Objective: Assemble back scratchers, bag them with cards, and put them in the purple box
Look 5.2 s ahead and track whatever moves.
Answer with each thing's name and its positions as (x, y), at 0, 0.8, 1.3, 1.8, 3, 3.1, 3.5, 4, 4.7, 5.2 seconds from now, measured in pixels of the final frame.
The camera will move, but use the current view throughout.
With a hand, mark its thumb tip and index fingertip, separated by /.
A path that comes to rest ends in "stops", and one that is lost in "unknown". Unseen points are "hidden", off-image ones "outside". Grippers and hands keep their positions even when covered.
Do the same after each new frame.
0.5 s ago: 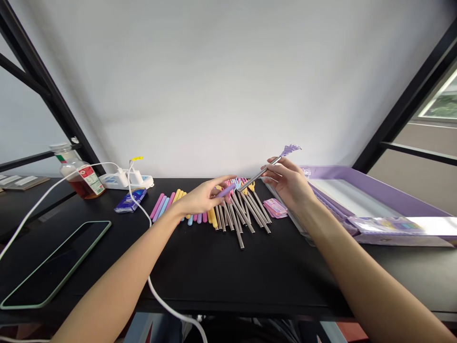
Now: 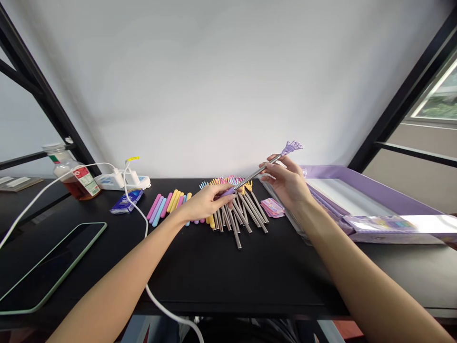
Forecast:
metal telescopic rod with purple claw: (267, 166) (262, 185) (262, 185) (257, 192) (259, 197) (259, 196) (253, 188) (255, 187) (267, 171) (270, 171)
purple handle grip: (226, 194) (224, 198) (227, 198) (221, 194) (234, 198) (234, 198) (226, 192) (225, 196) (176, 195) (163, 196)
left hand: (237, 196)/(243, 194) (238, 201)/(232, 209) (242, 199)/(232, 210) (228, 196)/(228, 195) (244, 199)/(238, 202) (244, 198)/(238, 199) (230, 194)/(230, 192) (238, 197)/(233, 196) (220, 186)/(218, 190) (217, 187)/(211, 195)
right hand: (266, 165)/(269, 161) (249, 193)/(256, 188) (243, 194)/(249, 190) (270, 162)/(273, 187) (262, 169)/(277, 190) (262, 168)/(275, 190) (254, 192)/(254, 190) (255, 190)/(255, 184) (309, 152)/(307, 157) (312, 152)/(312, 159)

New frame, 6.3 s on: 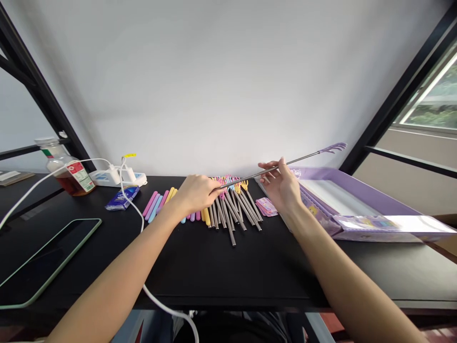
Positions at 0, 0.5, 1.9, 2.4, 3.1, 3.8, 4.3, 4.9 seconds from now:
metal telescopic rod with purple claw: (271, 169) (247, 175) (239, 188) (253, 189) (243, 186) (247, 179) (262, 178) (259, 178)
purple handle grip: (171, 202) (159, 197) (174, 190) (216, 189) (220, 190) (151, 190) (142, 188) (197, 185)
left hand: (223, 188)/(215, 196) (217, 184)/(212, 192) (222, 193)/(226, 184) (222, 193)/(212, 194) (226, 191)/(225, 187) (217, 186)/(215, 187) (204, 185)/(201, 190) (211, 192)/(204, 193)
right hand: (282, 154)/(273, 166) (284, 156)/(272, 166) (263, 166)/(271, 188) (268, 166)/(277, 190) (240, 175)/(239, 184) (302, 156)/(293, 173) (336, 161)/(325, 171) (298, 160)/(301, 177)

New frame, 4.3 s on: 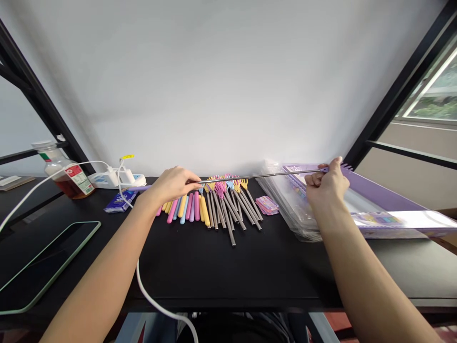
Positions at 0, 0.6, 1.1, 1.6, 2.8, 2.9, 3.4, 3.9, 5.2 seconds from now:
metal telescopic rod with purple claw: (261, 176) (258, 176) (253, 184) (254, 188) (256, 187) (257, 186) (257, 188) (248, 176) (224, 182)
purple handle grip: (139, 189) (195, 184) (217, 189) (228, 195) (234, 200) (234, 200) (234, 200) (232, 193) (258, 187)
clear plastic bag: hidden hidden hidden hidden hidden hidden (293, 198) (284, 164) (207, 191)
left hand: (202, 184)/(200, 190) (209, 191)/(203, 192) (223, 193)/(217, 191) (235, 196)/(229, 195) (240, 200)/(241, 199) (241, 200)/(241, 199) (240, 201)/(240, 199) (243, 192)/(241, 197) (208, 175)/(209, 168)
right hand: (336, 156)/(325, 167) (297, 157)/(300, 174) (260, 169)/(266, 188) (254, 173)/(260, 193) (289, 194)/(287, 191) (289, 194)/(287, 191) (290, 190)/(287, 186) (287, 177)/(290, 177) (250, 186)/(250, 193)

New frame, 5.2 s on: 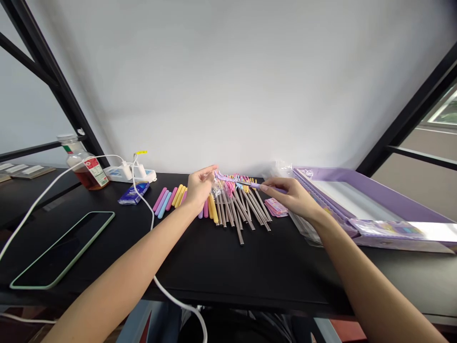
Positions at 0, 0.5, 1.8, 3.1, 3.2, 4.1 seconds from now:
metal telescopic rod with purple claw: (234, 181) (246, 192) (223, 175) (211, 170) (213, 169) (206, 173)
purple handle grip: (268, 188) (279, 191) (249, 184) (240, 189) (242, 191) (234, 186)
clear plastic bag: (216, 189) (201, 179) (207, 169) (220, 176) (220, 174) (216, 177)
left hand: (218, 173)/(219, 167) (222, 180)/(224, 172) (232, 168)/(243, 175) (237, 174)/(249, 185) (239, 174)/(250, 186) (240, 181)/(239, 180)
right hand: (261, 186)/(260, 193) (265, 192)/(268, 195) (256, 186)/(254, 184) (249, 197)/(260, 201) (248, 199)/(261, 204) (252, 202)/(246, 189)

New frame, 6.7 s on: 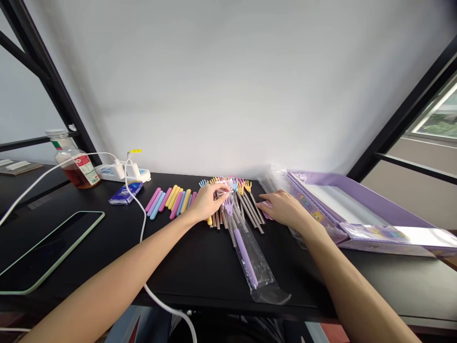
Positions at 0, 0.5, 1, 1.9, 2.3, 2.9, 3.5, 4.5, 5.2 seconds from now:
purple handle grip: (246, 257) (247, 261) (247, 260) (248, 261) (248, 260) (248, 262) (248, 263) (249, 268) (249, 269)
clear plastic bag: (247, 250) (248, 253) (249, 253) (249, 253) (249, 253) (249, 254) (250, 256) (251, 261) (250, 261)
small pink-purple card: (265, 206) (265, 206) (266, 203) (269, 197) (250, 194) (235, 180) (233, 183) (233, 189) (230, 189)
left hand: (230, 194)/(231, 194) (229, 193)/(233, 192) (224, 188)/(228, 187) (217, 184)/(224, 187) (228, 189)/(228, 187) (232, 175)/(231, 180) (233, 178)/(237, 178) (236, 180)/(235, 181) (235, 183)/(232, 179)
right hand: (259, 203)/(259, 200) (262, 202)/(261, 194) (261, 202)/(266, 195) (262, 194)/(274, 194) (249, 196)/(250, 184) (238, 180)/(232, 179) (247, 181)/(235, 179) (240, 187)/(233, 188) (236, 190)/(232, 185)

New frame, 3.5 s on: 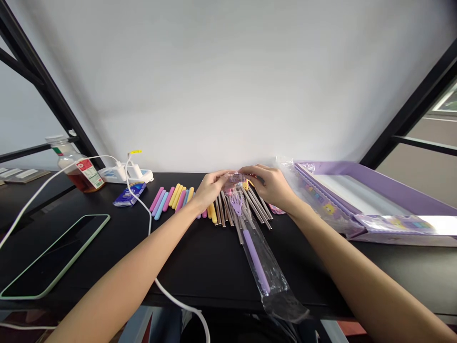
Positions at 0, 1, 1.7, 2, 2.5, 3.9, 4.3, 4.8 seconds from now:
metal telescopic rod with purple claw: (241, 214) (241, 217) (239, 217) (239, 218) (240, 219) (230, 194) (235, 189) (238, 190)
purple handle grip: (256, 260) (258, 265) (257, 267) (257, 267) (257, 269) (251, 224) (262, 214) (264, 216)
clear plastic bag: (258, 253) (259, 258) (258, 258) (258, 259) (258, 260) (246, 213) (251, 202) (253, 202)
small pink-purple card: (236, 178) (236, 184) (233, 184) (232, 187) (234, 187) (210, 164) stops
left hand: (236, 174)/(241, 173) (239, 175)/(239, 176) (238, 179)/(235, 174) (238, 179)/(236, 177) (238, 187)/(238, 182) (224, 171)/(212, 152) (223, 167)/(208, 158) (228, 172)/(202, 152)
right hand: (251, 176)/(238, 174) (243, 182)/(237, 183) (240, 186)/(235, 181) (242, 186)/(233, 181) (239, 187)/(241, 179) (236, 201)/(260, 203) (237, 198)/(259, 200) (237, 200)/(255, 200)

